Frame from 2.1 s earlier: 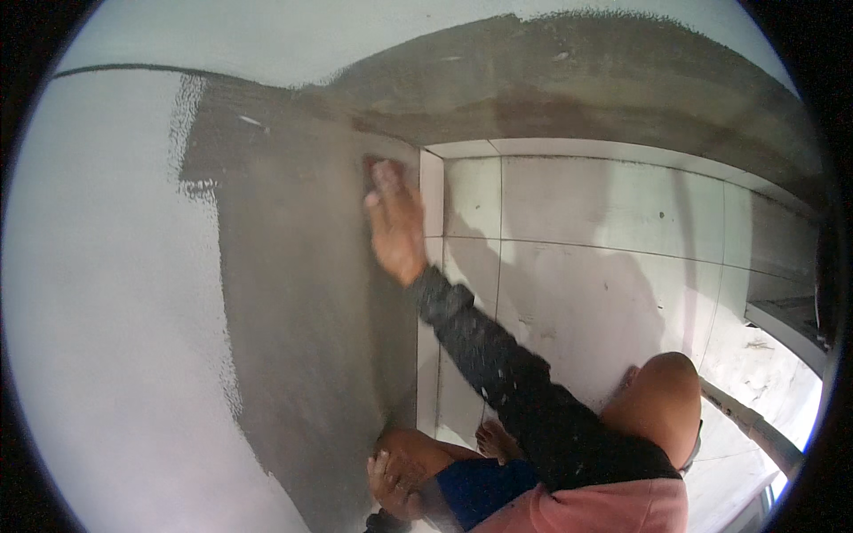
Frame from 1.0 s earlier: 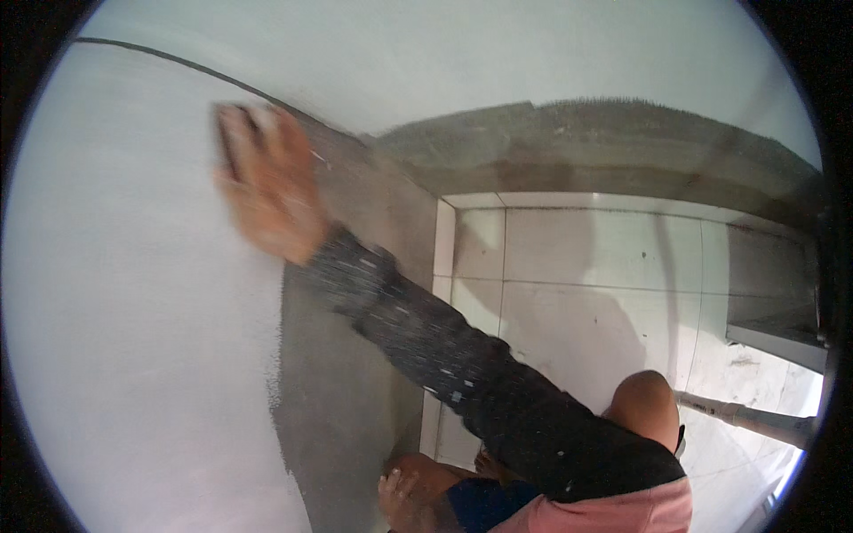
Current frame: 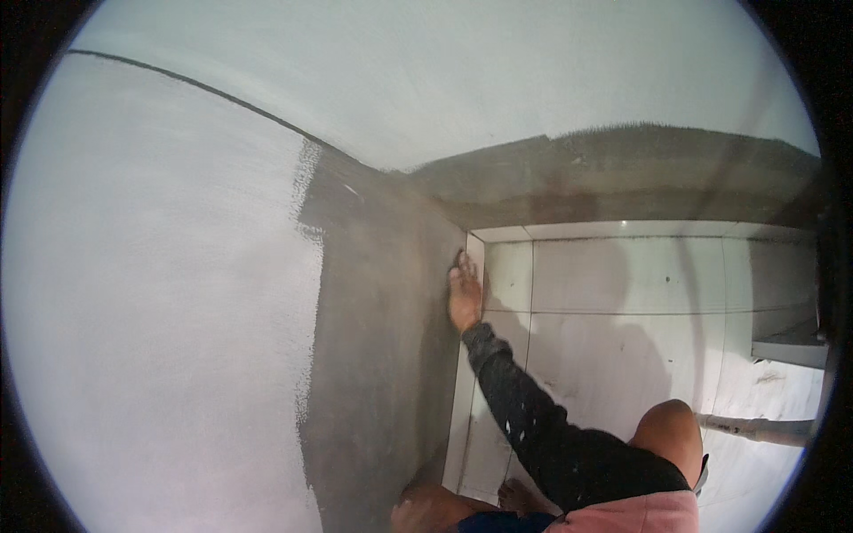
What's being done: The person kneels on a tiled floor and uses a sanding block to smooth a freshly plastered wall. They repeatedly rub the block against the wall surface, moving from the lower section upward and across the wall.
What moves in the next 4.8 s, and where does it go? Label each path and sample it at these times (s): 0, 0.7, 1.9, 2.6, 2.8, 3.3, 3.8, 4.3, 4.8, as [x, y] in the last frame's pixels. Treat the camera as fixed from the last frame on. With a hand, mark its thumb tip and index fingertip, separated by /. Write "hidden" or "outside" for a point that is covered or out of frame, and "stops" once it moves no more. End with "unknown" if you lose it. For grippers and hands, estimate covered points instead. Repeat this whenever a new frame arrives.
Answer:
reddish-brown sanding block: [462, 264] [363, 230] [358, 171] [395, 203] [471, 260] [431, 241] [416, 228] [399, 302] [395, 218]
left hand: [435, 525]/[429, 504] outside/[436, 516] outside/[437, 528] outside/[429, 525] outside/[432, 521] outside/[426, 514] outside/[438, 521] outside/[439, 520] outside/[446, 524]
right hand: [440, 267]/[450, 244] [338, 266]/[353, 216] [340, 202]/[354, 164] [373, 235]/[381, 192] [439, 256]/[460, 233] [395, 259]/[416, 223] [391, 279]/[412, 243] [368, 303]/[391, 256] [372, 282]/[385, 239]

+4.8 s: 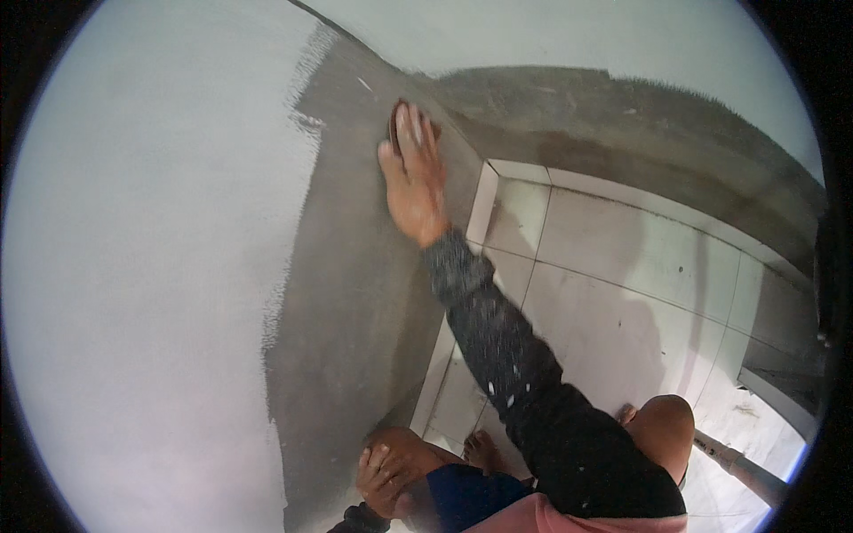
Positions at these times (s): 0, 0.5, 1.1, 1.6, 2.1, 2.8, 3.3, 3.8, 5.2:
reddish-brown sanding block: [412, 129] [350, 80] [442, 141] [383, 93] [264, 42] [303, 100] [469, 160] [469, 200] [401, 370]
left hand: [410, 488]/[411, 471] [398, 493]/[402, 475] [394, 487]/[399, 470] [396, 482]/[396, 461] [397, 489]/[400, 464] [399, 491]/[403, 467] [395, 490]/[403, 473] [390, 525]/[392, 501] outside/[392, 514]
right hand: [374, 195]/[396, 150] [321, 121]/[347, 66] [396, 161]/[424, 127] [347, 127]/[371, 83] [242, 96]/[274, 25] [270, 150]/[291, 79] [444, 179]/[469, 149] [445, 220]/[471, 198] [366, 364]/[394, 319]

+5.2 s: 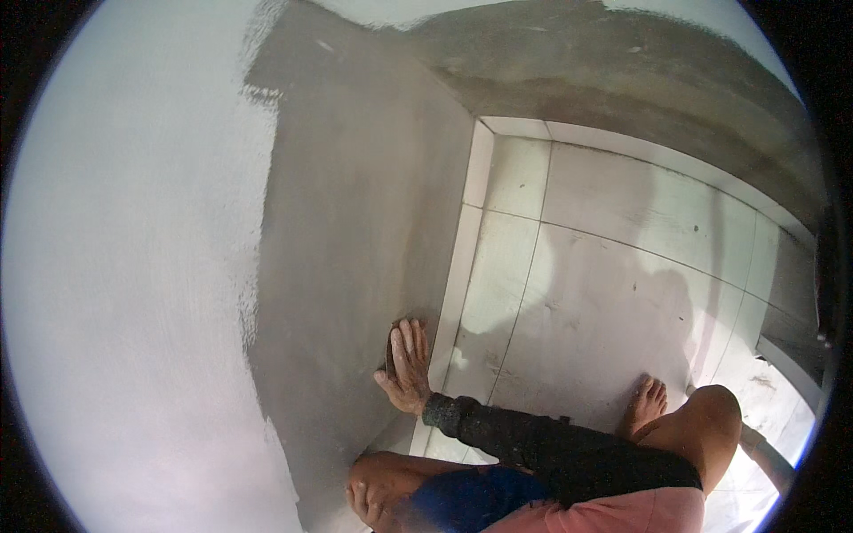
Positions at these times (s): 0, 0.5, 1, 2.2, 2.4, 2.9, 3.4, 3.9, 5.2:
reddish-brown sanding block: [404, 348] [384, 340] [353, 377] [412, 363] [474, 379] [569, 174] [518, 232] [504, 167] [484, 241]
left hand: [410, 523]/[406, 499] [408, 521]/[404, 498] [423, 527]/[417, 507] [401, 519]/[402, 495] [400, 459]/[414, 416] [512, 217]/[513, 233] [501, 235]/[498, 232] [481, 171]/[493, 164] [459, 244]/[473, 233]
right hand: [367, 344]/[393, 294] [358, 340]/[358, 293] [335, 374]/[319, 336] [406, 380]/[395, 348] [476, 380]/[471, 365] [552, 144]/[565, 148] [523, 208]/[506, 209] [503, 158]/[498, 150] [481, 230]/[483, 225]

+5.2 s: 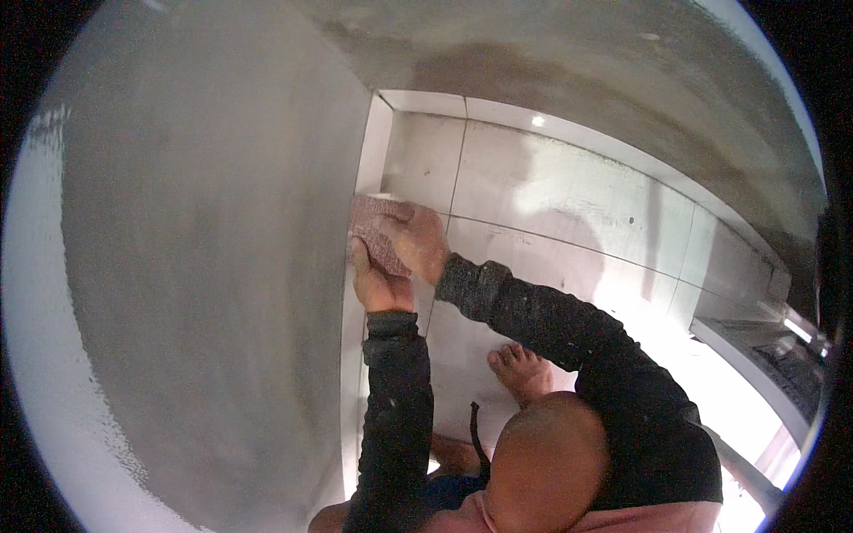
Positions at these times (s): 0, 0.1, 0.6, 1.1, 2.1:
reddish-brown sanding block: [381, 232] [386, 203] [399, 135] [373, 354] [394, 225]
left hand: [351, 238]/[367, 221] [353, 209]/[369, 192] [366, 142]/[381, 126] [350, 357]/[361, 335] [359, 234]/[369, 223]
right hand: [377, 220]/[379, 212] [378, 194]/[380, 185] [391, 126]/[389, 127] [360, 356]/[373, 347] [370, 205]/[382, 206]

